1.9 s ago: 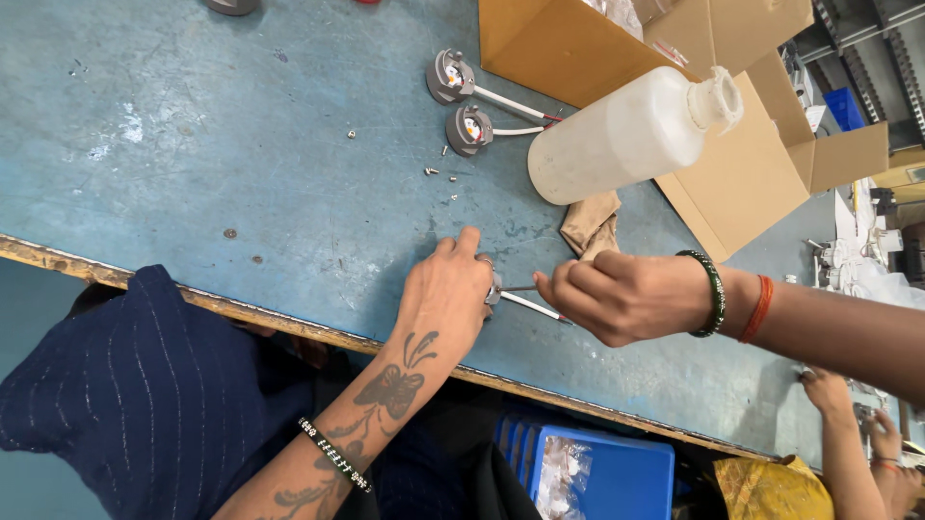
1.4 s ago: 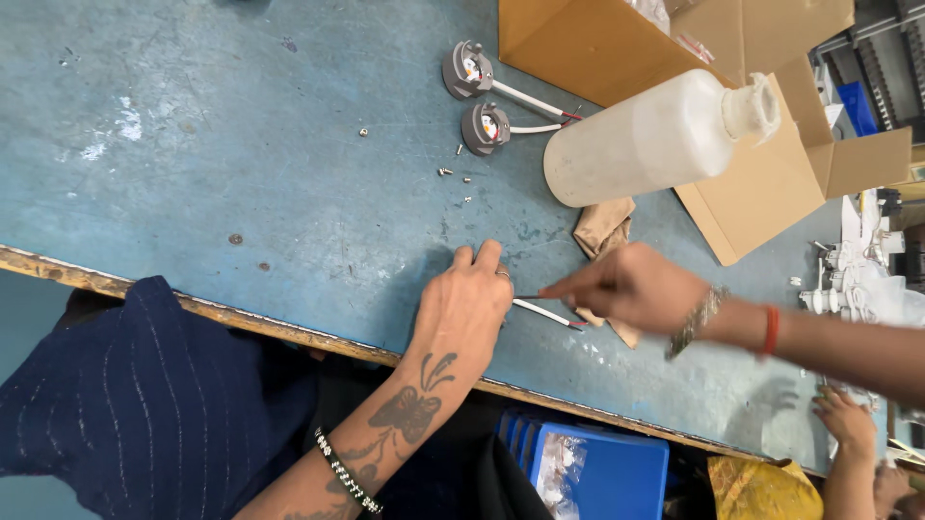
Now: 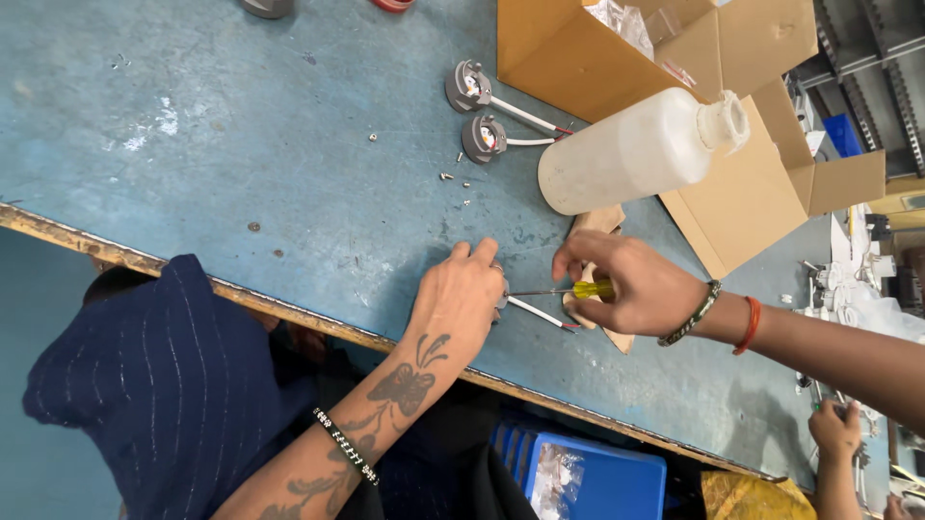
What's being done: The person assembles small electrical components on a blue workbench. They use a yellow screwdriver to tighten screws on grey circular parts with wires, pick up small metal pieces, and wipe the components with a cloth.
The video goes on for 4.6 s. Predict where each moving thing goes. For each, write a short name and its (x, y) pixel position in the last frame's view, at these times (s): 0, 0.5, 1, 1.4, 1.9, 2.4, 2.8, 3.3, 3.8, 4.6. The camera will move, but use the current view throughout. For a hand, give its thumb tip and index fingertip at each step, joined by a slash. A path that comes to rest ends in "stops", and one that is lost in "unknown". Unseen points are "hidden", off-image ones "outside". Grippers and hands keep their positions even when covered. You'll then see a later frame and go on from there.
yellow-handled screwdriver: (572, 290) (537, 291) (577, 295) (545, 293) (544, 285) (567, 278) (538, 289) (562, 276) (575, 280) (559, 285)
left hand: (488, 311)/(485, 297) (479, 295)/(484, 283) stops
right hand: (571, 298)/(560, 285) (591, 295)/(542, 277) (572, 308)/(563, 297) (588, 296)/(550, 280) (579, 295)/(547, 273) (566, 297)/(557, 273) (568, 292)/(546, 277) (560, 283)/(557, 280) (572, 292)/(571, 273) (593, 294)/(550, 274)

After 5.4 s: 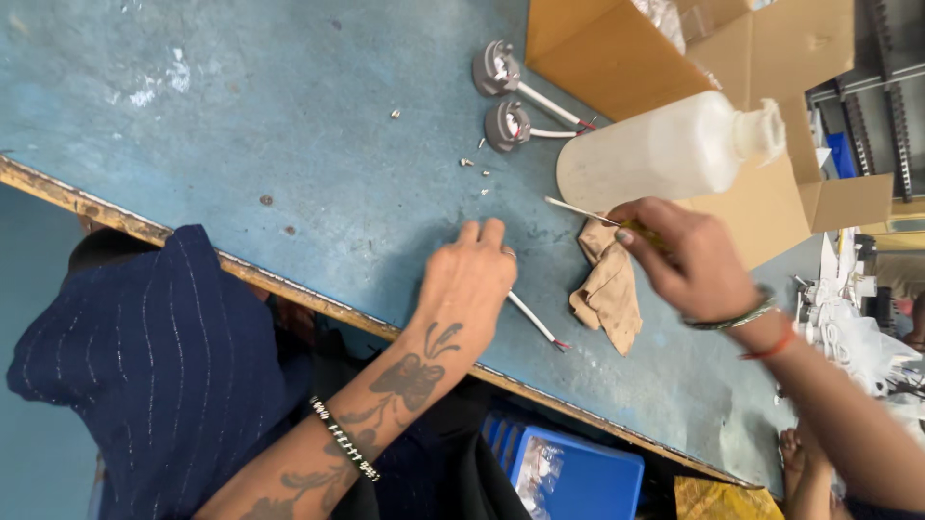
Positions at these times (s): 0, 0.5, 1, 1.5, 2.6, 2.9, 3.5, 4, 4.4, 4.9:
yellow-handled screwdriver: (614, 222) (603, 281) (603, 281) (603, 281) (603, 281) (603, 281) (603, 281) hidden hidden hidden
grey round component with white wire: (504, 286) (494, 266) (489, 266) (497, 269) (505, 261) (484, 262) (462, 223) (455, 230) (441, 246) (450, 223)
beige cloth: (608, 289) (608, 289) (627, 326) (541, 289) (562, 296) (566, 306) (613, 268) (589, 263) (580, 261) (574, 265)
left hand: (479, 284)/(491, 268) (523, 290)/(518, 239) (515, 229)/(513, 248) (507, 242)/(515, 262) (512, 223)/(530, 252) (479, 217)/(516, 252) (484, 194)/(485, 206) (504, 198)/(488, 187) (483, 203)/(469, 194) (477, 224)/(490, 199)
right hand: (622, 247)/(614, 229) (599, 308)/(613, 279) (609, 340)/(619, 323) (504, 321)/(511, 306) (526, 322)/(536, 300) (514, 315)/(528, 307) (602, 293)/(613, 266) (575, 266)/(561, 256) (621, 236)/(611, 215) (633, 211)/(608, 219)

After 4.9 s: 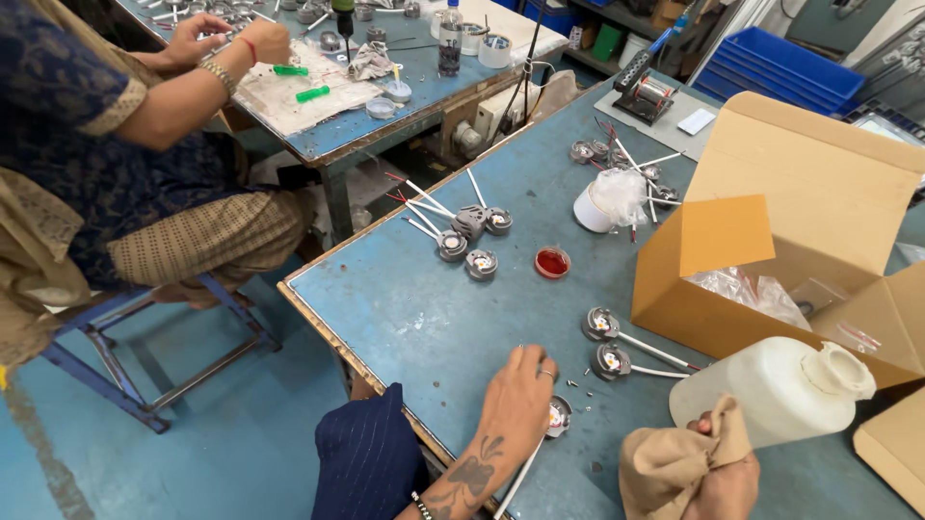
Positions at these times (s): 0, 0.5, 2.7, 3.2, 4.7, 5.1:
yellow-handled screwdriver: hidden (650, 480) hidden (622, 401) (708, 411) (711, 434)
grey round component with white wire: (556, 417) (556, 417) (556, 417) (556, 417) (575, 423) (573, 425)
beige cloth: (676, 462) (711, 463) (676, 451) (760, 479) stops
left hand: (548, 394)/(554, 377) (642, 496)/(629, 481) (586, 418)/(592, 393) (605, 430)/(621, 416) (567, 441)/(598, 401) (547, 423)/(593, 406)
right hand: (736, 413)/(713, 422) (738, 441)/(720, 427) (700, 465)/(715, 451) (676, 427)/(667, 387) (749, 429)/(728, 417) (754, 438)/(733, 424)

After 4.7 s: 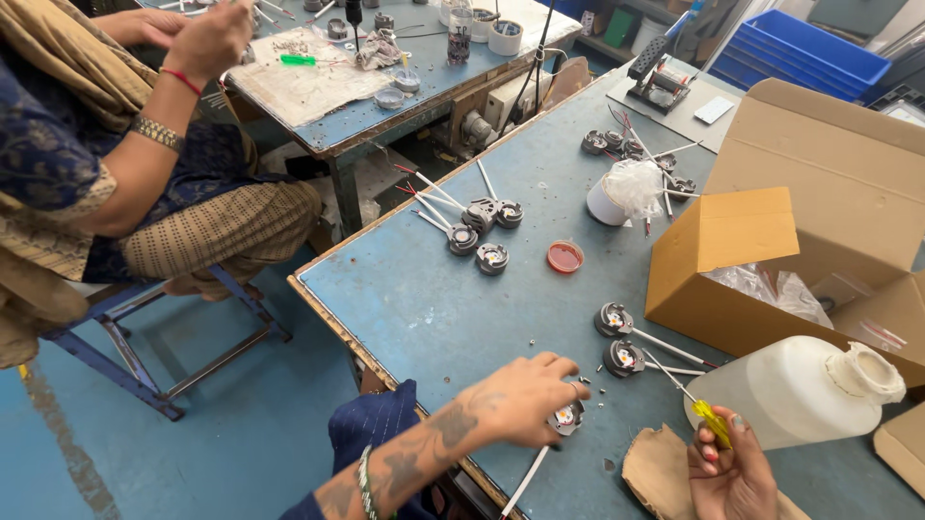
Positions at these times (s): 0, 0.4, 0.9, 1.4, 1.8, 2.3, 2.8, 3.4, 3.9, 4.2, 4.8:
yellow-handled screwdriver: (698, 406) (701, 429) (682, 442) (703, 461) (640, 444) (617, 436) (618, 435) (639, 441) (625, 445) (620, 440) (628, 445)
grey round component with white wire: (565, 417) (564, 419) (575, 438) (575, 430) (588, 433) (589, 433) (591, 434) (604, 433) (595, 442) stops
left hand: (555, 437)/(586, 398) (536, 419)/(583, 401) (567, 463)/(571, 419) (568, 444)/(578, 407) (575, 445)/(603, 407) (576, 442)/(600, 408) (578, 445)/(598, 410) (588, 443)/(603, 414) (586, 446)/(600, 424) stops
right hand: (739, 423)/(718, 412) (743, 432)/(723, 418) (705, 435)/(720, 405) (804, 445)/(762, 476) (711, 422)/(692, 469) (681, 413)/(668, 460) (686, 417)/(672, 466) (698, 425)/(681, 467) (695, 427)/(675, 470) (681, 426)/(667, 471) (649, 457)/(613, 430)

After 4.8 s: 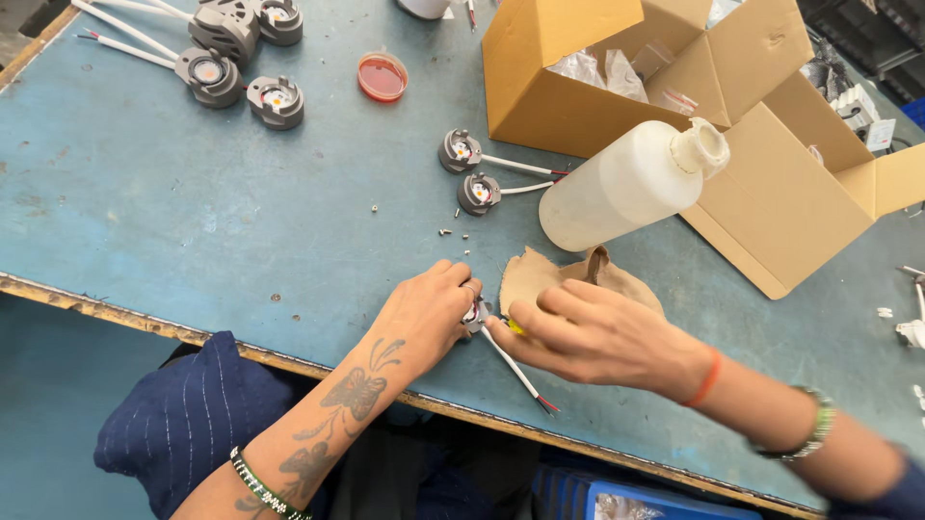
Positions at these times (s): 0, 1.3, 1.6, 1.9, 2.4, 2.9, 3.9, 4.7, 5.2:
yellow-handled screwdriver: (516, 325) (551, 316) (554, 321) (526, 327) (529, 322) (553, 320) (549, 326) (530, 318) (557, 340)
grey round component with white wire: (474, 313) (483, 319) (484, 323) (483, 326) (484, 321) (486, 326) (486, 331) (487, 323) (486, 331)
left hand: (464, 329)/(474, 295) (462, 321)/(470, 309) (465, 323)/(471, 311) (464, 324)/(468, 311) (455, 330)/(465, 312) (459, 331)/(469, 317) (469, 328)/(468, 327) (464, 326)/(467, 316) (461, 343)/(469, 326)
right hand: (539, 330)/(497, 315) (545, 313)/(538, 314) (563, 340)/(543, 308) (566, 327)/(531, 311) (554, 332)/(537, 316) (560, 337)/(540, 312) (544, 340)/(550, 335) (562, 331)/(534, 312) (550, 352)/(547, 351)

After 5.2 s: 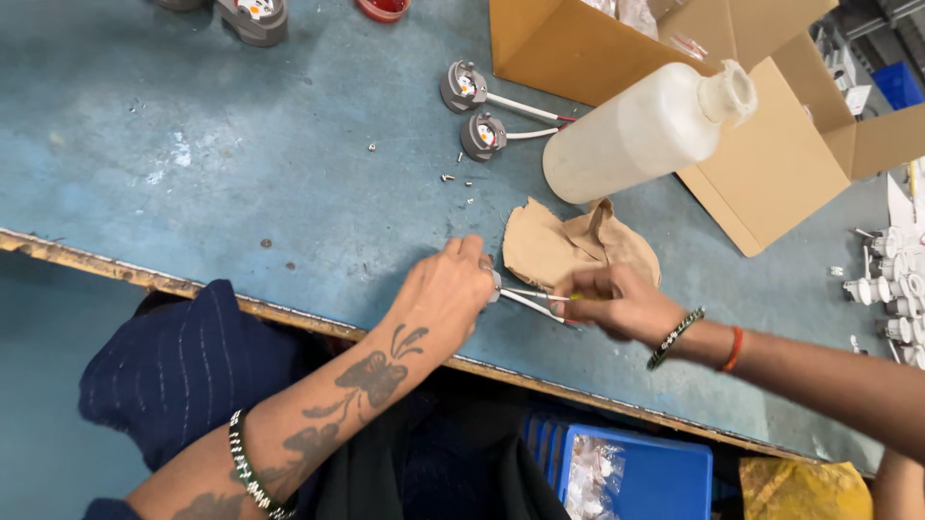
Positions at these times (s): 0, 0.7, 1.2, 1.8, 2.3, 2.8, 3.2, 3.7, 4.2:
yellow-handled screwdriver: (567, 298) (528, 281) (566, 297) (548, 282) (534, 266) (561, 265) (532, 273) (560, 276) (566, 280)
right hand: (559, 310)/(555, 308) (569, 278)/(532, 266) (564, 287)/(548, 306) (572, 277)/(528, 271) (572, 280)/(535, 255) (560, 282)/(556, 263) (570, 271)/(526, 262) (560, 271)/(545, 280) (566, 304)/(551, 278)

